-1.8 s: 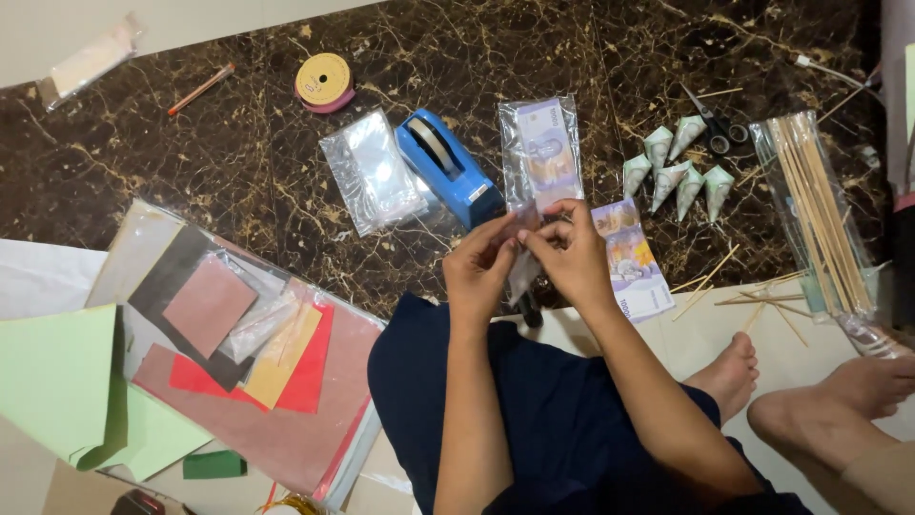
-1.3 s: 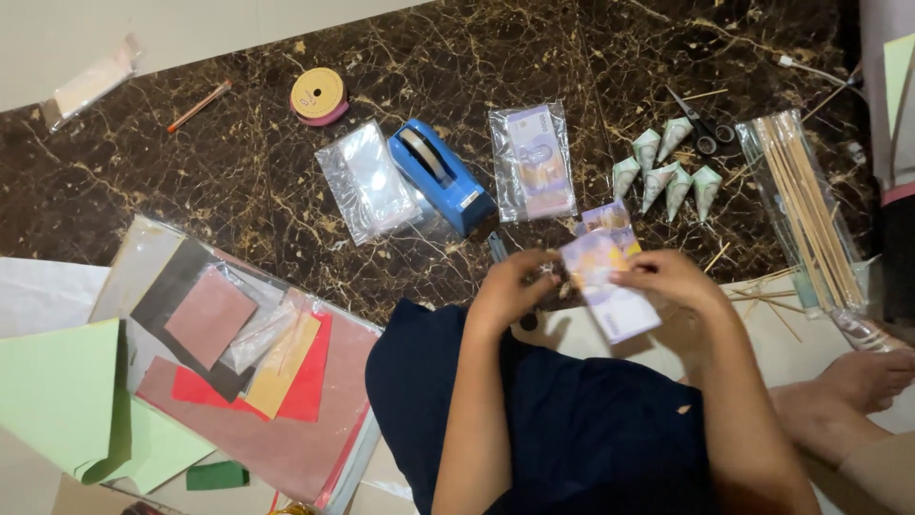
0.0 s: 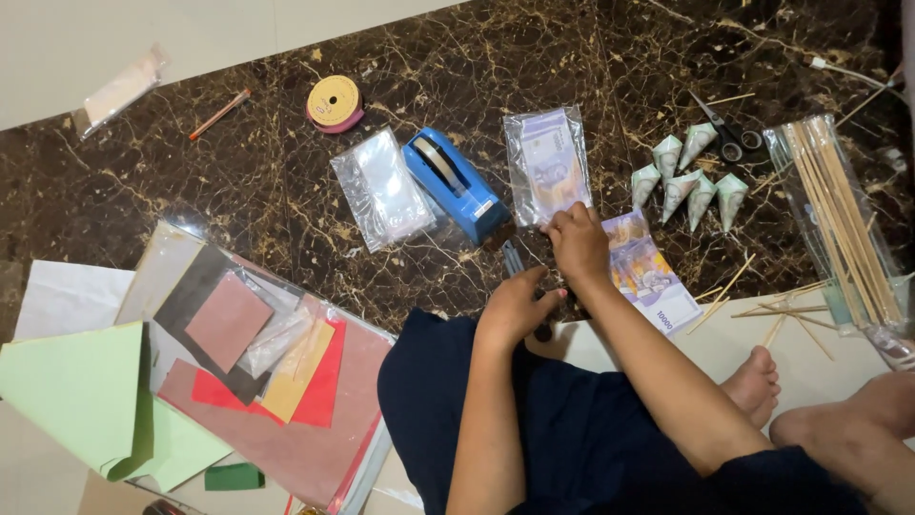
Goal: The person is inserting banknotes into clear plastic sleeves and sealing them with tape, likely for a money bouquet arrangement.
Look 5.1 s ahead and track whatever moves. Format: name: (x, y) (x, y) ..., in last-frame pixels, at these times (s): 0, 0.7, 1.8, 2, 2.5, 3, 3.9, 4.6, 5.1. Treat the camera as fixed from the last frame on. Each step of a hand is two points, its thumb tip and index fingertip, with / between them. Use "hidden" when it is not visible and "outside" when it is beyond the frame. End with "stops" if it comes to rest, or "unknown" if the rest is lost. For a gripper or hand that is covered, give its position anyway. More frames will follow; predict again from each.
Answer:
purple banknote in clear sleeve: (555, 175) (582, 280) (622, 350) (628, 347) (622, 341) (613, 344) (557, 344) (561, 321) (552, 304)
left hand: (558, 295)/(542, 274) (580, 293)/(574, 251) (577, 288)/(590, 276) (584, 296)/(597, 284) (592, 296)/(594, 281) (595, 291)/(605, 274) (567, 299)/(568, 275) (557, 279)/(557, 258) (545, 274)/(540, 248)
right hand: (550, 234)/(556, 231) (592, 285)/(594, 260) (640, 287)/(636, 269) (652, 291)/(646, 282) (646, 294)/(647, 275) (639, 281)/(641, 256) (476, 207)/(477, 204) (492, 218)/(492, 218) (526, 232)/(527, 228)

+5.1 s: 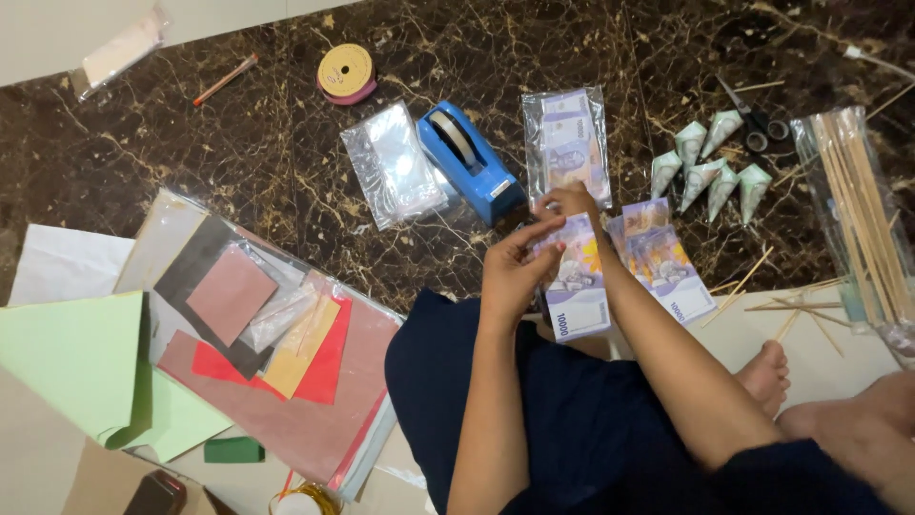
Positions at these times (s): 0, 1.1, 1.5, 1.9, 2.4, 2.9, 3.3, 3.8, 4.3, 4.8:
purple banknote in clear sleeve: (572, 279) (585, 258) (588, 254) (610, 274) (673, 281) stops
purple banknote in clear sleeve: (569, 157) (569, 157) (569, 157) (569, 157) (569, 157) (572, 162) (570, 164) (593, 240) (594, 309) (612, 312)
left hand: (563, 251)/(559, 225) (568, 248)/(572, 208) (572, 247)/(575, 212) (588, 249)/(587, 221) (549, 231)/(545, 221) (549, 234)/(544, 223) (549, 234)/(545, 223) (586, 258)/(587, 229) (593, 251)/(589, 243) (583, 260)/(594, 248)
right hand: (539, 213)/(540, 210) (581, 238)/(612, 190) (581, 241)/(617, 194) (610, 266)/(610, 255) (590, 254)/(588, 246) (557, 220)/(563, 199) (577, 210)/(577, 209) (612, 240)/(609, 236) (630, 259)/(634, 244) (644, 266)/(642, 250)

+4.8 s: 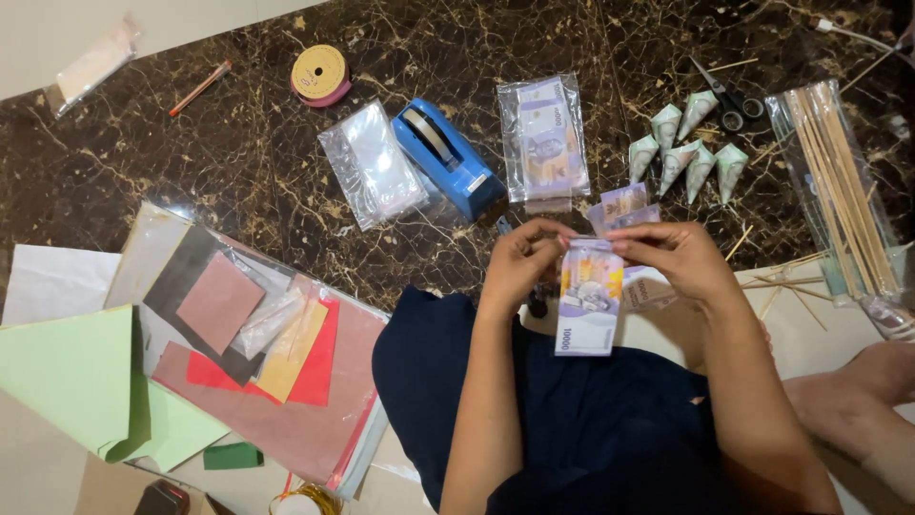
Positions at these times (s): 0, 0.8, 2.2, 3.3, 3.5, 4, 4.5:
purple banknote in clear sleeve: (589, 298) (594, 298) (466, 270) (462, 259) (446, 249) (483, 225) (495, 212)
left hand: (560, 248)/(570, 235) (573, 263)/(576, 236) (537, 251)/(533, 227) (510, 235)/(500, 210) (507, 235)/(499, 207) (517, 223)/(512, 193) (529, 223)/(530, 193)
right hand: (620, 251)/(618, 235) (629, 262)/(625, 240) (464, 174)/(467, 174) (488, 197)/(491, 195) (535, 198)/(527, 192) (538, 225)/(536, 217) (542, 221)/(542, 217)

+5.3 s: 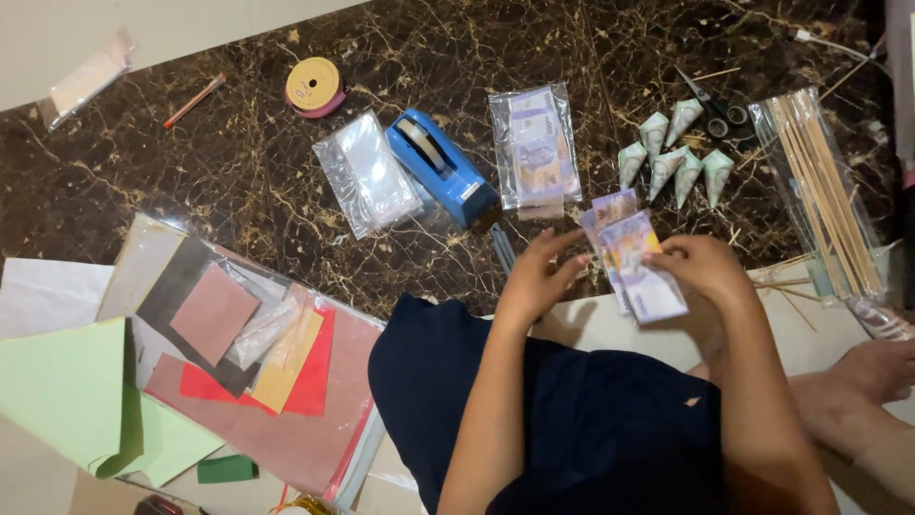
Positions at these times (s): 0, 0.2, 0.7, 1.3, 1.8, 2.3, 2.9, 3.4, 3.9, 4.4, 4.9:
purple banknote in clear sleeve: (640, 267) (632, 264) (614, 268) stops
purple banknote in clear sleeve: (538, 154) (538, 154) (536, 157) (540, 181) (582, 248) (586, 255) (582, 265) (573, 275) (562, 284) (519, 281) (503, 281)
left hand: (585, 262)/(580, 237) (554, 249)/(542, 238) (550, 253)/(535, 244) (530, 249)/(509, 214) (553, 259)/(568, 245) (572, 253)/(579, 241) (565, 251)/(585, 242) (562, 245)/(565, 236) (528, 235)/(537, 225) (495, 243)/(496, 225) (482, 250)/(484, 227)
right hand: (649, 264)/(658, 262) (631, 247)/(637, 231) (525, 222)/(526, 206) (552, 221)/(550, 221) (605, 236)/(603, 226) (602, 245)/(609, 235) (609, 250)/(615, 237) (599, 250)/(605, 233) (577, 240)/(579, 221) (512, 224)/(513, 208) (458, 188)/(461, 185)

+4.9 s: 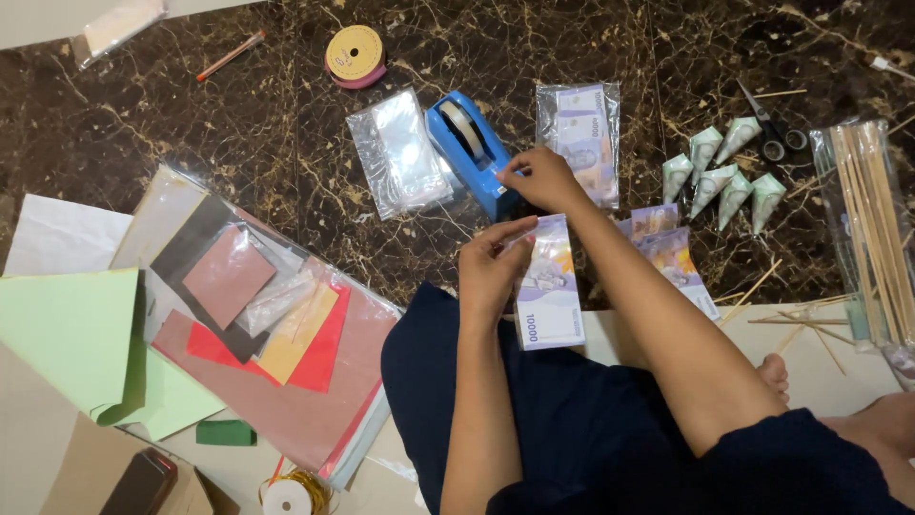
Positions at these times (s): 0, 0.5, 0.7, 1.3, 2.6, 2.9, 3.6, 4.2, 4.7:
purple banknote in clear sleeve: (546, 283) (556, 277) (558, 274) (566, 273) (597, 270) (595, 271) (604, 267) (682, 285) (683, 307)
left hand: (528, 248)/(532, 224) (538, 246)/(541, 222) (539, 246)/(540, 222) (549, 242)/(550, 216) (563, 253)/(573, 215) (570, 251)/(573, 214) (588, 253)/(592, 222) (602, 240)/(588, 219) (551, 232)/(549, 223)
right hand: (502, 180)/(505, 177) (518, 195)/(520, 191) (512, 202)/(514, 197) (574, 201)/(570, 192) (587, 249)/(585, 239) (582, 247)/(583, 230) (585, 248)/(603, 236) (685, 287)/(709, 263) (580, 213)/(604, 210)

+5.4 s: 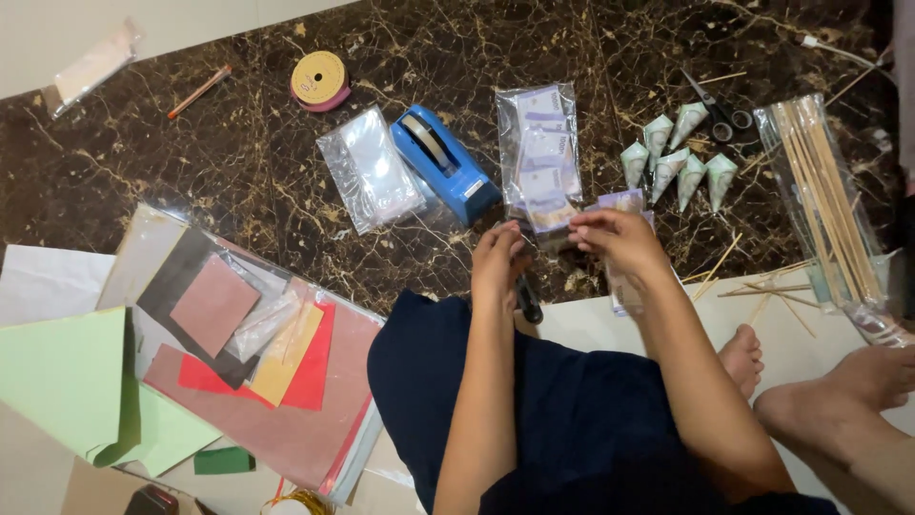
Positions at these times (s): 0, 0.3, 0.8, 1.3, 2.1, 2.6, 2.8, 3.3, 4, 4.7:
purple banknote in clear sleeve: (548, 200) (557, 236) (574, 222) (579, 220) (593, 290) (588, 310) (578, 312) (558, 302) (475, 265) (486, 251)
purple banknote in clear sleeve: (543, 143) (543, 143) (543, 143) (543, 143) (550, 187) (547, 181) (546, 169) stops
left hand: (514, 229)/(513, 223) (558, 251)/(523, 211) (542, 247)/(513, 209) (554, 258)/(540, 229) (554, 247)/(552, 245) (559, 250)/(550, 221) (573, 255)/(576, 237) (555, 259)/(555, 242) (448, 233)/(435, 214) (450, 230)/(433, 213)
right hand: (582, 233)/(576, 220) (583, 269)/(580, 244) (590, 255)/(603, 221) (583, 260)/(588, 235) (603, 252)/(604, 240) (610, 252)/(610, 236) (599, 248)/(600, 232) (585, 240)/(581, 225) (480, 187)/(482, 180) (493, 201)/(494, 199)

